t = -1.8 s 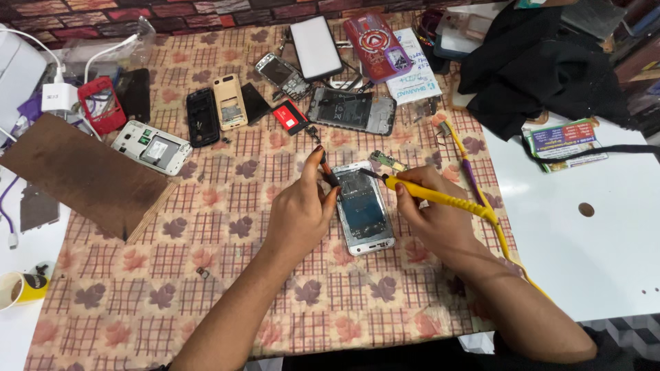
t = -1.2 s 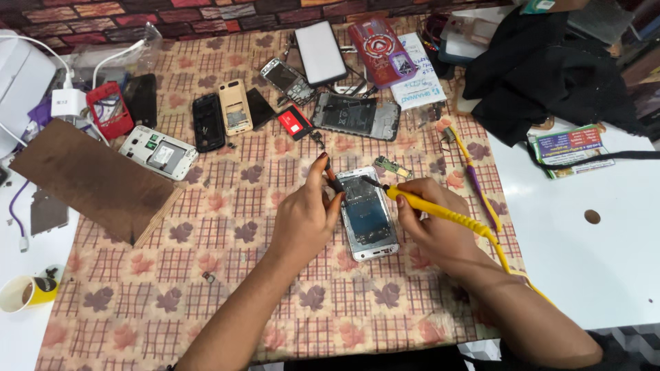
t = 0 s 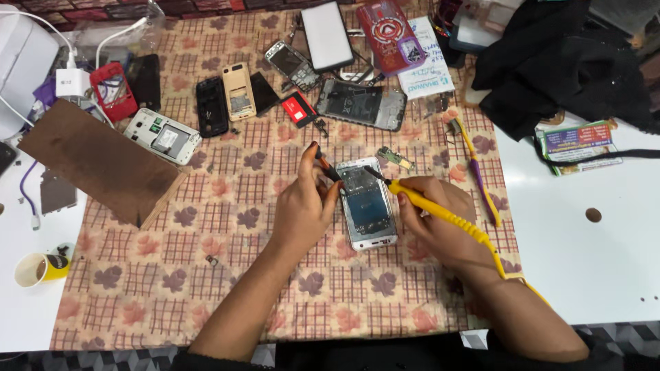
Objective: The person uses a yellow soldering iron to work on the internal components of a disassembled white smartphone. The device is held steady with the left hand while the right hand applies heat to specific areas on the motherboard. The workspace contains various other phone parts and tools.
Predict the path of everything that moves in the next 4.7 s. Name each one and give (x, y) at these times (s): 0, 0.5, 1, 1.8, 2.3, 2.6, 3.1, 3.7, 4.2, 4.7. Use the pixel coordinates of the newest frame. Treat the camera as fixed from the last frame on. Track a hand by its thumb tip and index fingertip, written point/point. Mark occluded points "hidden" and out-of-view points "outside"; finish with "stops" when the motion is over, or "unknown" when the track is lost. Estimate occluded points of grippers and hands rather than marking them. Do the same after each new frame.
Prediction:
yellow soldering iron: (428, 205) (430, 205) (431, 199) (425, 207) (425, 200) (417, 217) (443, 198) (429, 199) (404, 228) (457, 181)
right hand: (402, 197)/(409, 184) (404, 195)/(410, 182) (406, 197)/(410, 184) (399, 193)/(406, 181) (403, 192)/(412, 179) (394, 197)/(402, 190) (421, 185)/(428, 176) (403, 188)/(409, 177) (390, 211)/(394, 200) (434, 168)/(434, 169)

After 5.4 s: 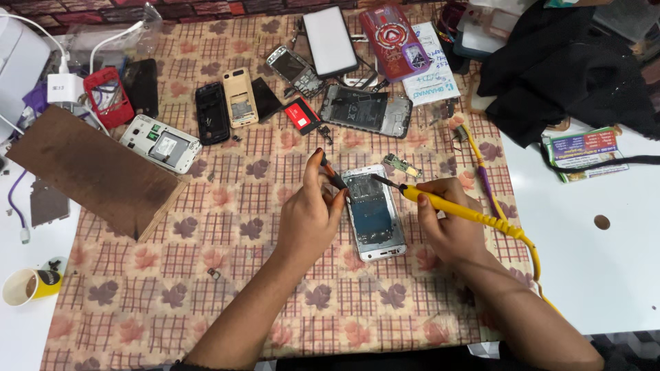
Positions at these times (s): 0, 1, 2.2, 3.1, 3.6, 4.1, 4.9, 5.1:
yellow soldering iron: (443, 205) (455, 191) (444, 198) (442, 208) (449, 232) (427, 277) (429, 214) (445, 214)
small black and orange screwdriver: (331, 173) (332, 175) (335, 176) (335, 173) (317, 173) (302, 182) (345, 200) (355, 199)
left hand: (343, 194)/(315, 154) (341, 195)/(317, 154) (344, 194)/(319, 155) (345, 193)/(320, 152) (326, 188)/(301, 150) (308, 193)/(289, 166) (349, 208)/(342, 192) (360, 208)/(355, 185)
right hand: (420, 196)/(427, 187) (433, 182)/(435, 181) (420, 191)/(424, 183) (418, 198)/(425, 188) (420, 213)/(429, 204) (391, 260)/(404, 235) (404, 208)/(409, 202) (422, 203)/(427, 195)

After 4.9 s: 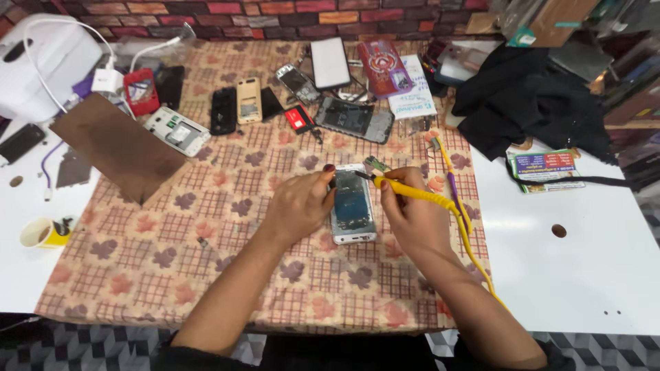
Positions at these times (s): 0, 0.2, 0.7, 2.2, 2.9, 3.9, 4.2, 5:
yellow soldering iron: (406, 191) (421, 191) (487, 183) (429, 187) (422, 191) (422, 191) (421, 192) (400, 225)
small black and orange screwdriver: (332, 180) (342, 181) (384, 167) (335, 167) stops
left hand: (337, 190)/(329, 172) (347, 190)/(340, 166) (389, 177)/(378, 143) (344, 182)/(324, 147) stops
right hand: (384, 186)/(389, 181) (400, 182)/(405, 175) (471, 171)/(476, 164) (408, 183)/(411, 177) (402, 189)/(408, 179) (402, 189)/(408, 178) (400, 190)/(406, 179) (383, 219)/(388, 203)

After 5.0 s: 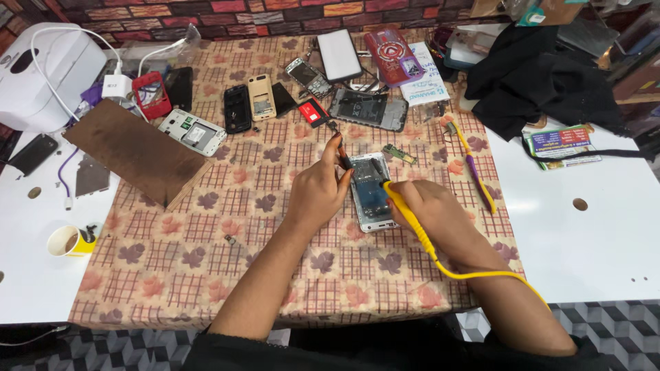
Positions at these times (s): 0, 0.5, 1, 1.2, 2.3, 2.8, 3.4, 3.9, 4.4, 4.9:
yellow soldering iron: (405, 211) (441, 172) (448, 164) (450, 172) (429, 196) (429, 199) (422, 208) (426, 199) (415, 215) (417, 212)
right hand: (390, 206)/(395, 189) (418, 168)/(417, 158) (425, 157)/(424, 158) (430, 164)/(428, 168) (408, 190)/(411, 189) (407, 193)/(412, 187) (400, 198)/(405, 193) (403, 192)/(405, 185) (394, 204)/(400, 195) (395, 201)/(402, 195)

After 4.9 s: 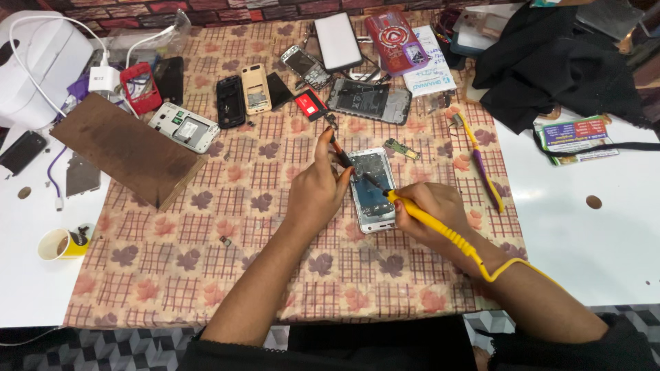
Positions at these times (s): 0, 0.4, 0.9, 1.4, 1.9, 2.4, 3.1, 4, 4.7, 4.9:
yellow soldering iron: (419, 213) (429, 200) (434, 196) (421, 214) (426, 208) (428, 204) (436, 184) (425, 194) (429, 187) (425, 188)
left hand: (350, 170)/(326, 130) (350, 170)/(325, 129) (351, 171)/(326, 130) (349, 170)/(322, 129) (348, 170)/(322, 130) (347, 170)/(320, 128) (340, 166)/(311, 125) (342, 167)/(316, 125) stops
right hand: (396, 201)/(403, 196) (407, 197)/(410, 192) (409, 190)/(412, 187) (398, 202)/(403, 193) (400, 196)/(408, 190) (403, 192)/(410, 187) (413, 178)/(412, 175) (400, 189)/(402, 182) (407, 179)/(406, 179) (404, 185)/(404, 180)

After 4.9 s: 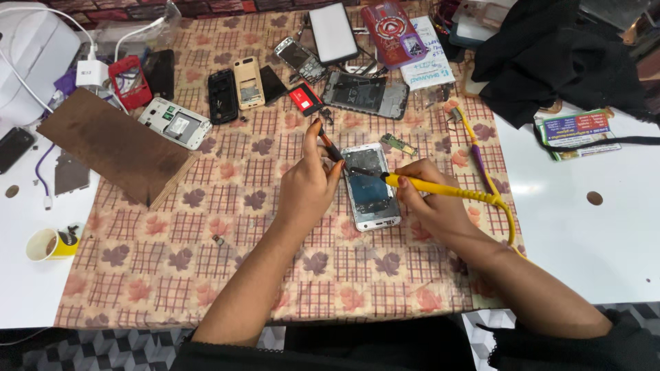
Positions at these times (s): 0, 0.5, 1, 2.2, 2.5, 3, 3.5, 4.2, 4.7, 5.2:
yellow soldering iron: (423, 185) (423, 182) (432, 175) (426, 179) (424, 179) (424, 183) (422, 183) (423, 180) (419, 194) (419, 188)
right hand: (402, 182)/(402, 177) (401, 177)/(402, 175) (413, 168)/(411, 167) (403, 173)/(402, 170) (402, 173)/(403, 171) (400, 177)/(404, 175) (399, 177)/(402, 174) (402, 177)/(401, 171) (398, 190)/(398, 180) (396, 184)/(397, 173)

